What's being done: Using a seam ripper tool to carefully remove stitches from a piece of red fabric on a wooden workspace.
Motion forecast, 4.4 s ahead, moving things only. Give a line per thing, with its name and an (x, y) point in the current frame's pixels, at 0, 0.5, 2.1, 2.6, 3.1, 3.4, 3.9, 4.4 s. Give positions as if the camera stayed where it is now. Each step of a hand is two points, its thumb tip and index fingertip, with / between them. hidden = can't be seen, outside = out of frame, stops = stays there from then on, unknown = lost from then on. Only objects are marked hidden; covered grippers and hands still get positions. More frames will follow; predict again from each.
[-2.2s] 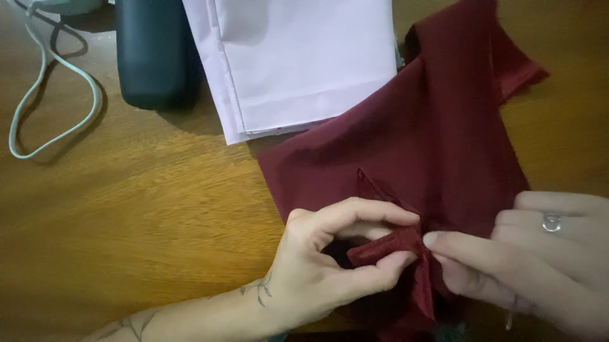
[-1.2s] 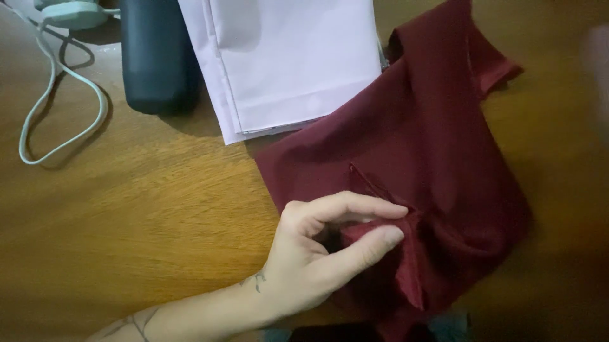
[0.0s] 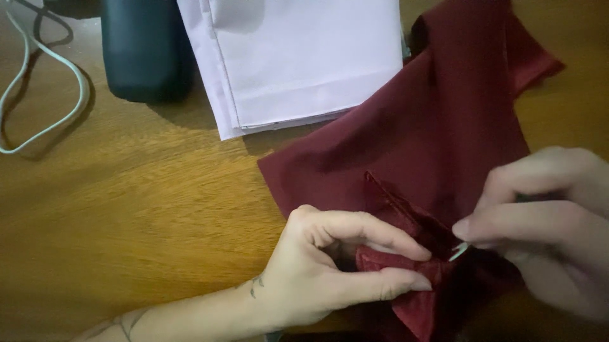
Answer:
green-handled seam ripper: (468, 244) (446, 256) hidden hidden hidden (431, 267) stops
left hand: (418, 289)/(422, 256) (417, 291)/(424, 257) (416, 289)/(422, 257) (418, 288)/(422, 257) (417, 287)/(397, 246) (414, 288)/(392, 244) (413, 288)/(393, 252) (417, 287)/(395, 261)
right hand: (469, 220)/(456, 227) (458, 266)/(431, 247) unknown

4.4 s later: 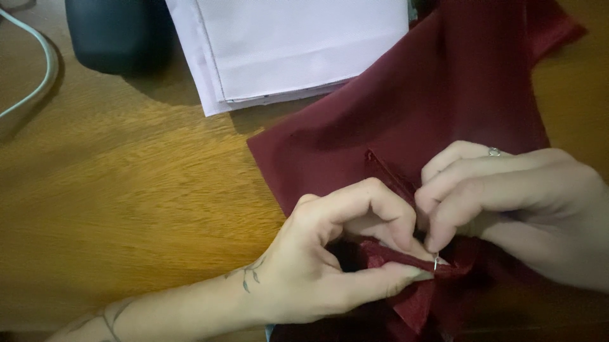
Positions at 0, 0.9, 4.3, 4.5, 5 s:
green-handled seam ripper: (437, 253) (438, 254) (471, 216) (463, 209) (437, 248)
left hand: (426, 275)/(402, 247) (422, 276)/(394, 257) (420, 269)/(411, 215) (420, 269)/(411, 218) (418, 265)/(401, 218)
right hand: (435, 231)/(435, 253) (435, 233)/(436, 256) (462, 327)/(430, 237) (465, 236)/(426, 235) (435, 222)/(435, 250)

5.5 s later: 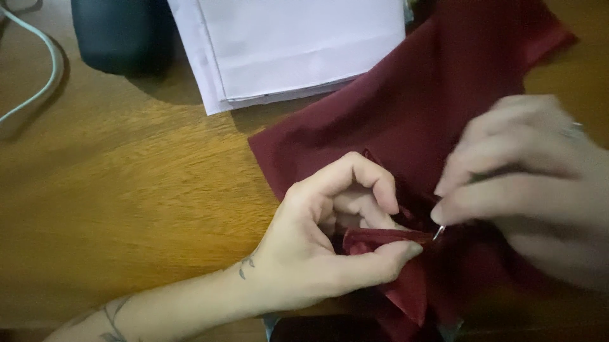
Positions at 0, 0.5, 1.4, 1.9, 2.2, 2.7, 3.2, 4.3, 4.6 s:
green-handled seam ripper: (444, 223) (426, 250) (454, 253) (470, 254) (479, 248) (507, 215) (486, 219) (465, 233) (460, 237)
left hand: (417, 255)/(386, 215) (414, 247)/(382, 201) (415, 245)/(383, 206) (418, 253)/(399, 220) (419, 250)/(411, 224) (420, 247)/(425, 220) (422, 254)/(425, 240) (420, 253)/(418, 242) (420, 251)/(423, 237)
right hand: (467, 193)/(434, 215) (450, 288)/(421, 228) (439, 245)/(423, 208) (479, 178)/(439, 221) (484, 170)/(445, 217) (489, 178)/(451, 173) (475, 267)/(449, 219) (485, 194)/(462, 211) (486, 229)/(455, 213)

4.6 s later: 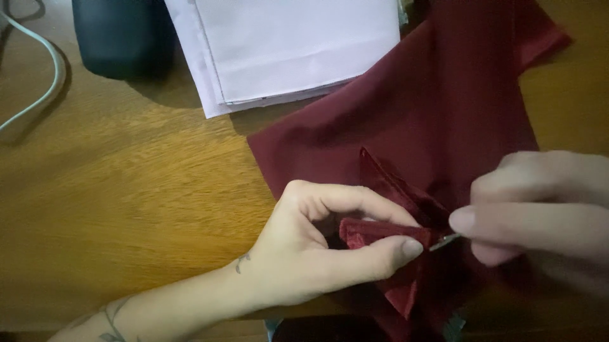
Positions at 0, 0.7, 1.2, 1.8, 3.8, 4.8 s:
dark red fabric: (422, 146) (422, 146) (424, 146) (424, 145) (428, 147) (445, 166)
green-handled seam ripper: (455, 236) (489, 210) (492, 208) (477, 184) hidden hidden
left hand: (415, 250)/(419, 236) (416, 249)/(416, 245) (414, 251)/(418, 244) (414, 252)/(418, 242) (420, 251)/(419, 240) (427, 257)/(427, 240)
right hand: (480, 227)/(450, 212) (466, 254)/(431, 215) (462, 259)/(432, 220) (455, 220)/(430, 222) (525, 142)/(547, 150) (431, 252)/(437, 238)

